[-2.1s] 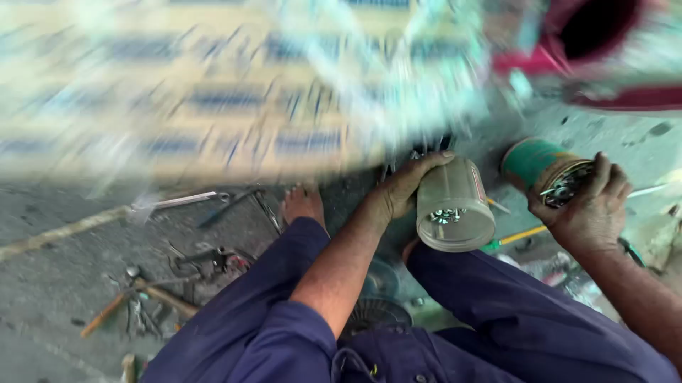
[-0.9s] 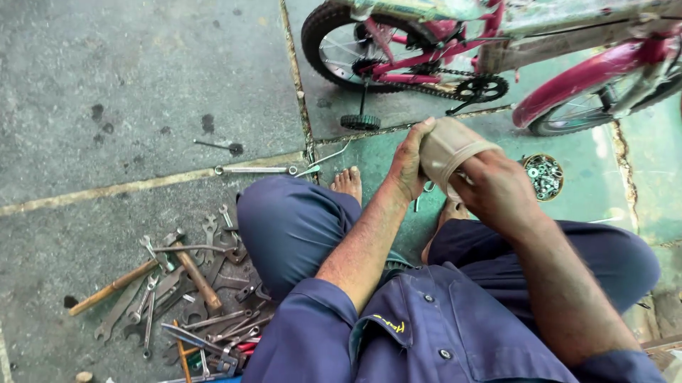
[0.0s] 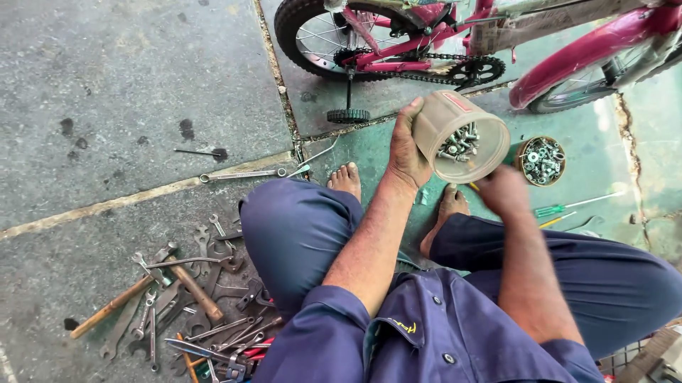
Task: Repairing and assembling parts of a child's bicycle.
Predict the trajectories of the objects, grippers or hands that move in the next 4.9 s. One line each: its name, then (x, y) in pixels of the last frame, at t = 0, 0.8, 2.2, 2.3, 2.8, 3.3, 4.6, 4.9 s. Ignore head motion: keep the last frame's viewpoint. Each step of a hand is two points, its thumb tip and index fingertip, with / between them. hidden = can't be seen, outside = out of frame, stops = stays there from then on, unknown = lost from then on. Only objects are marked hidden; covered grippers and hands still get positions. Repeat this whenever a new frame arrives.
translucent plastic jar of bolts: (460, 136) (455, 131) (446, 125) (446, 124) (448, 128) (446, 129) (444, 134) (435, 132)
small silver bolt: hidden hidden hidden hidden (483, 144) (504, 145) hidden hidden
left hand: (415, 102)/(439, 100) (411, 99)/(442, 96) (409, 93)/(435, 94) (410, 94)/(434, 95) (408, 93)/(431, 89) (403, 94)/(431, 92) (410, 95)/(443, 100) (402, 95)/(435, 99)
right hand: (474, 177)/(486, 175) (456, 171)/(438, 141) (431, 126)/(435, 118) (429, 129)/(436, 122) (491, 145)/(493, 138) (518, 144)/(511, 140) (468, 150)/(472, 140) (468, 147)/(467, 142)

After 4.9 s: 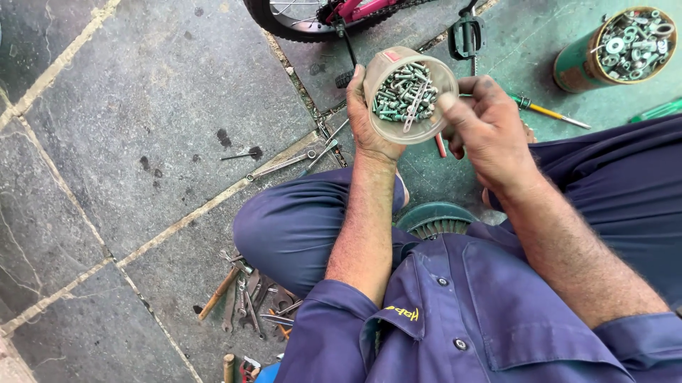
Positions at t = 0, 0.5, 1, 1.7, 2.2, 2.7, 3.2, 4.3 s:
translucent plastic jar of bolts: (410, 94) (402, 69) (416, 67) (450, 90) (411, 81) (416, 79) (420, 83) (423, 83)
left hand: (357, 68)/(399, 55) (350, 75)/(382, 49) (362, 77)/(396, 55) (383, 73)/(421, 59) (348, 67)/(392, 44) (362, 64)/(397, 50) stops
right hand: (441, 106)/(445, 96) (445, 120)/(440, 104) (444, 134)/(438, 101) (471, 117)/(472, 85) (431, 128)/(429, 109) (408, 118)/(402, 95) (436, 162)/(407, 138) (486, 114)/(476, 112)

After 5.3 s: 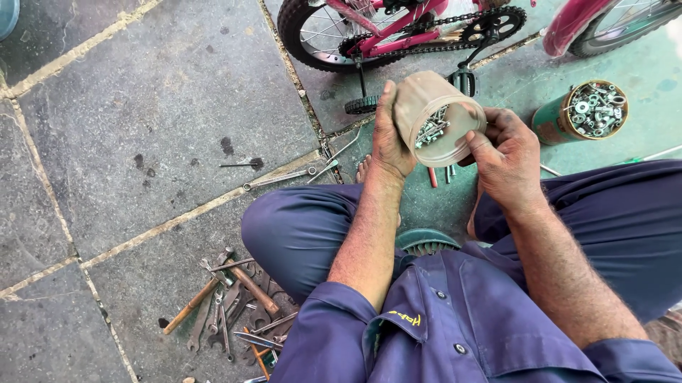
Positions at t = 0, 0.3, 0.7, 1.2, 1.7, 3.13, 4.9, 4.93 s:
translucent plastic jar of bolts: (439, 118) (427, 113) (421, 112) (417, 110) (427, 113) (422, 111) (438, 116) (440, 116)
left hand: (387, 86)/(423, 83) (373, 86)/(415, 75) (363, 88)/(407, 76) (364, 87)/(407, 77) (376, 79)/(405, 77) (374, 79)/(410, 77) (385, 86)/(413, 81) (384, 85)/(414, 80)
right hand: (468, 133)/(469, 115) (456, 139)/(461, 124) (446, 142)/(455, 123) (440, 138)/(450, 122) (445, 144)/(438, 121) (430, 170)/(408, 135) (592, 371)/(576, 364) (572, 361)/(551, 353)

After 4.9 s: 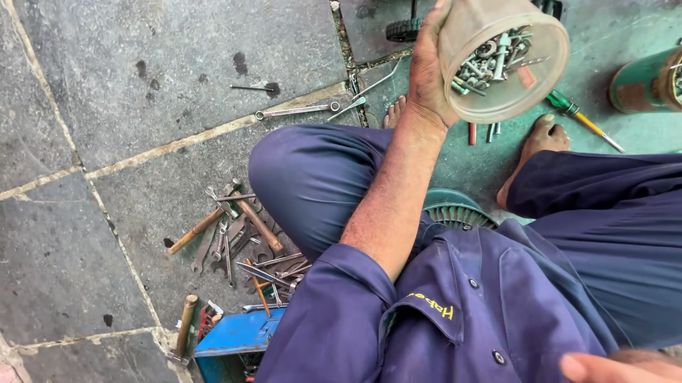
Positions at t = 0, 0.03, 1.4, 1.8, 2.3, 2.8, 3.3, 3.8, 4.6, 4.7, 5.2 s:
translucent plastic jar of bolts: (501, 55) (504, 56) (479, 50) (478, 53) (476, 51) (482, 52) (482, 54) (485, 53) (480, 56) (477, 57) (477, 62)
left hand: (440, 7)/(477, 2) (439, 5)/(480, 0) outside (419, 3)/(476, 1) outside (426, 0)/(478, 3) outside/(475, 3) outside outside/(477, 4) (424, 2)/(471, 5) (424, 9)/(473, 13)
right hand: (606, 363)/(591, 356) (588, 352)/(569, 344) (513, 92)/(529, 75) (485, 107)/(471, 63) (501, 143)/(489, 114) (514, 98)/(493, 68) (485, 117)/(486, 72) (564, 100)/(557, 90) (506, 128)/(495, 97) (531, 117)/(520, 88) (635, 68)/(641, 35)

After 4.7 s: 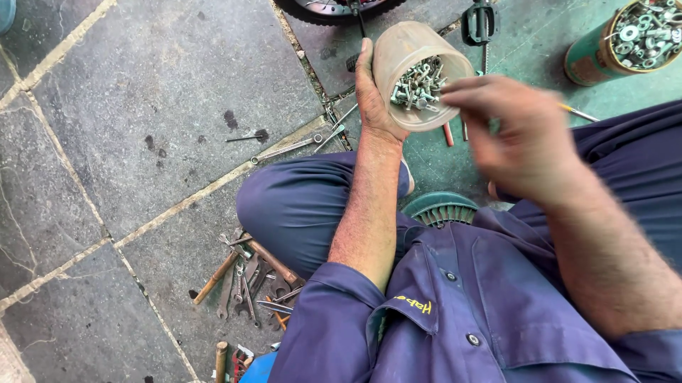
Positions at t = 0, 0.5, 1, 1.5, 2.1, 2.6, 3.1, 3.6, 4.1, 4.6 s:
translucent plastic jar of bolts: (423, 76) (424, 80) (425, 80) (433, 83) (433, 82) (440, 86) (437, 84) (438, 85) (445, 80) (443, 79)
left hand: (364, 41)/(406, 35) (365, 47)/(409, 40) (366, 49)/(410, 42) (373, 49)/(413, 43) (373, 51)/(416, 46) (384, 53)/(424, 52) (380, 51)/(427, 48) (377, 53)/(420, 46) (390, 51)/(429, 50) (384, 51)/(423, 44)
right hand: (463, 122)/(445, 100) (539, 64)/(540, 35) (515, 88)/(521, 42) (459, 126)/(429, 113) (501, 92)/(476, 74) (441, 134)/(425, 114) (468, 99)/(454, 71) (458, 97)/(450, 83) (441, 115)/(437, 102) (466, 103)/(467, 92)

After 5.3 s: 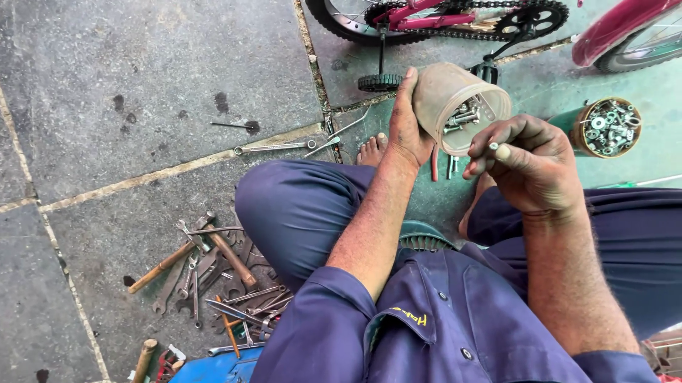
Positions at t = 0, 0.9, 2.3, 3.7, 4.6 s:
left hand: (409, 71)/(443, 70) (419, 70)/(441, 75) (424, 68)/(446, 79) (412, 65)/(445, 65) (415, 65)/(447, 65)
right hand: (500, 149)/(496, 147) (458, 127)/(459, 115) (431, 109)/(436, 103) (491, 124)/(483, 113) (509, 120)/(514, 120)

